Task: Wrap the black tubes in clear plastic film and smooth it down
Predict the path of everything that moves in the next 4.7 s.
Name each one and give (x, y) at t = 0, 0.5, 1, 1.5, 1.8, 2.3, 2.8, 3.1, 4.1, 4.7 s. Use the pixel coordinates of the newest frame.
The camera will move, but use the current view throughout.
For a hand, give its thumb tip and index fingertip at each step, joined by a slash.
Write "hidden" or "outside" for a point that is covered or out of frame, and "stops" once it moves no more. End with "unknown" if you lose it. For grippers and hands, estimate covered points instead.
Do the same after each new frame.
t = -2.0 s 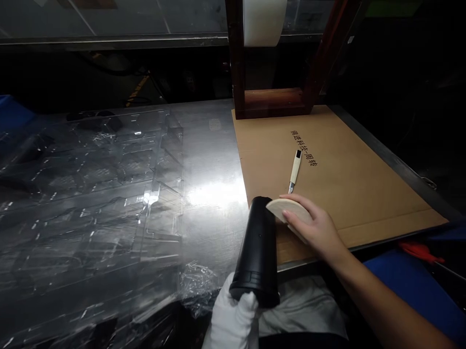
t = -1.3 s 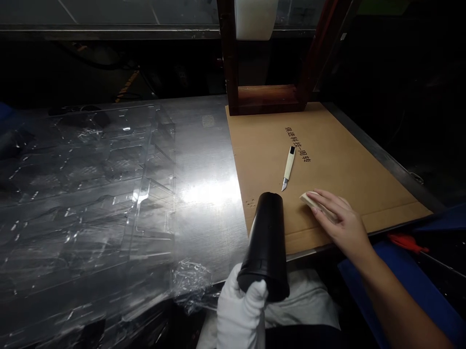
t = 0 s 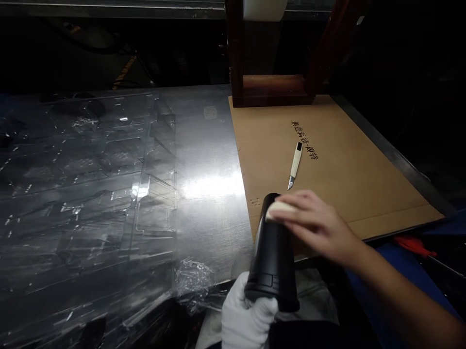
black plastic tube: (273, 253) (271, 250) (280, 250) (283, 254) (277, 250) (270, 249) (269, 248) (270, 248) (285, 260) (288, 267)
cream half-round smoothing pad: (282, 210) (282, 190) (290, 200) (293, 226) (293, 244) (291, 213) (287, 226) (295, 256) (294, 202) (293, 204)
left hand: (280, 292)/(268, 296) (280, 293)/(267, 295) (297, 305)/(283, 299) (299, 311)/(286, 300) (294, 302)/(275, 291) (278, 293)/(264, 289) (273, 291)/(261, 282) (283, 299)/(264, 280) (298, 306)/(300, 333) (295, 314)/(301, 332)
right hand: (289, 213)/(271, 208) (290, 208)/(273, 205) (297, 213)/(281, 209) (298, 222)/(280, 216) (298, 238)/(281, 231) (301, 245)/(282, 236) (294, 248)/(275, 238) (302, 269)/(284, 258) (300, 211)/(282, 203) (301, 212)/(282, 206)

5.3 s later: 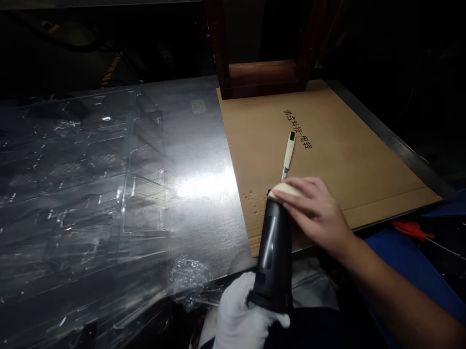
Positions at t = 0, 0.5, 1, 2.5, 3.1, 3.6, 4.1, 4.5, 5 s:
black plastic tube: (274, 252) (270, 245) (265, 244) (267, 247) (266, 248) (266, 246) (262, 242) (253, 240) (258, 241)
cream half-round smoothing pad: (286, 191) (286, 182) (286, 199) (284, 176) (277, 191) (290, 195) (303, 194) (285, 203) (280, 205)
left hand: (282, 295)/(279, 320) (280, 306)/(267, 297) (270, 291)/(259, 281) (276, 304)/(266, 294) (273, 299)/(263, 290) (276, 298)/(263, 289) (262, 290)/(250, 278) (249, 278)/(242, 268) (264, 288)/(252, 278)
right hand: (291, 201)/(276, 191) (289, 202)/(276, 192) (288, 205)/(273, 196) (284, 184)/(273, 177) (283, 202)/(267, 196) (287, 199)/(273, 191) (305, 198)/(298, 185) (286, 205)/(274, 193) (289, 245)/(270, 230)

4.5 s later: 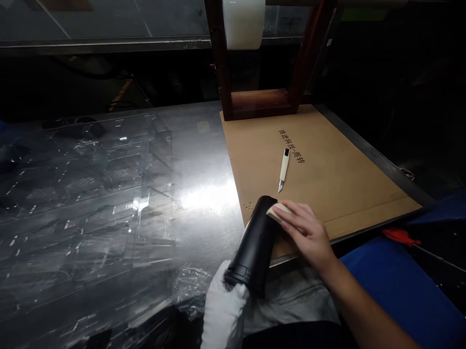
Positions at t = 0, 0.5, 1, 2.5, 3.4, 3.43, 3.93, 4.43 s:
black plastic tube: (254, 246) (258, 246) (269, 248) (244, 237) (248, 238) (250, 238) (245, 236) (238, 237)
cream half-round smoothing pad: (281, 210) (276, 211) (279, 256) (269, 194) (271, 189) (269, 186) (280, 188) (278, 193)
left hand: (251, 281)/(244, 274) (264, 288)/(254, 281) (276, 298)/(264, 291) (227, 267)/(222, 260) (233, 273)/(234, 261) (234, 273)/(233, 261) (224, 270)/(212, 267) (219, 274)/(209, 262)
right hand: (282, 213)/(271, 202) (286, 247)/(268, 233) (288, 260)/(267, 244) (273, 221)/(260, 205) (274, 201)/(263, 191) (276, 196)/(267, 187) (281, 198)/(275, 185) (275, 205)/(267, 189)

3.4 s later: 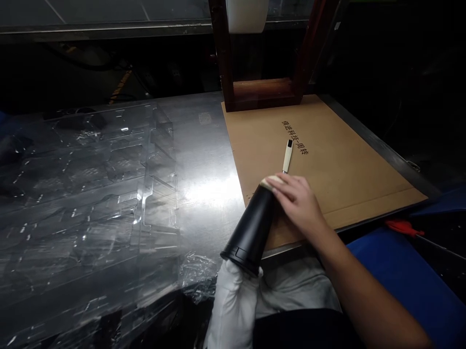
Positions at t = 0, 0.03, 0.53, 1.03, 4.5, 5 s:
black plastic tube: (251, 229) (253, 229) (248, 227) (240, 229) hidden (232, 333)
cream half-round smoothing pad: (274, 181) (273, 178) (284, 181) (281, 185) (334, 192) (334, 192)
red air blow gun: (403, 228) (403, 228) (403, 228) (403, 228) hidden (429, 237)
left hand: (237, 262)/(236, 251) (238, 262)/(236, 252) (228, 259)/(216, 256) (223, 262)/(213, 250) outside unknown
right hand: (277, 193)/(266, 183) (279, 189)/(270, 179) (284, 190)/(278, 177) (278, 197)/(270, 181) unknown

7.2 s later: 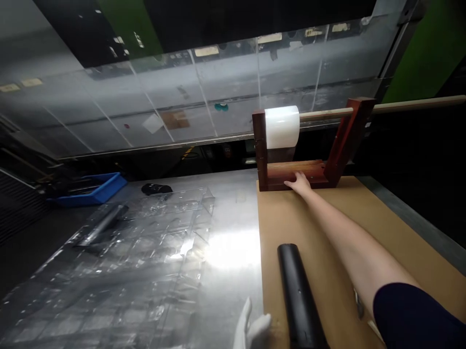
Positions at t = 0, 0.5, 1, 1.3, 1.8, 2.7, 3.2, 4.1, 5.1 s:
roll of clear plastic film: (282, 127) (283, 129) (289, 133) (289, 132) (287, 131) (287, 131) (288, 132) (302, 167) (294, 163)
right hand: (286, 176)/(289, 171) (293, 214)/(298, 208) (312, 219)/(304, 207) (317, 218)/(309, 204) (315, 219)/(305, 208) (319, 221)/(314, 212) (314, 233)/(317, 233) (357, 341)/(337, 336) (329, 331)/(338, 340)

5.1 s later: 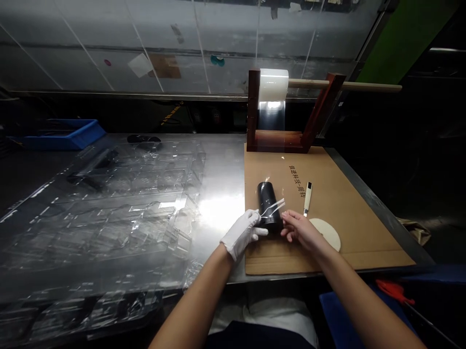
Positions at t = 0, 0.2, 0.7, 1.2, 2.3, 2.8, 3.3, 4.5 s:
right hand: (281, 214)/(285, 223) (283, 216)/(286, 224) (286, 221)/(289, 231) (285, 221)/(287, 230) (284, 222)/(282, 227) (284, 217)/(280, 216) (282, 218)/(278, 215) (267, 221)/(265, 190)

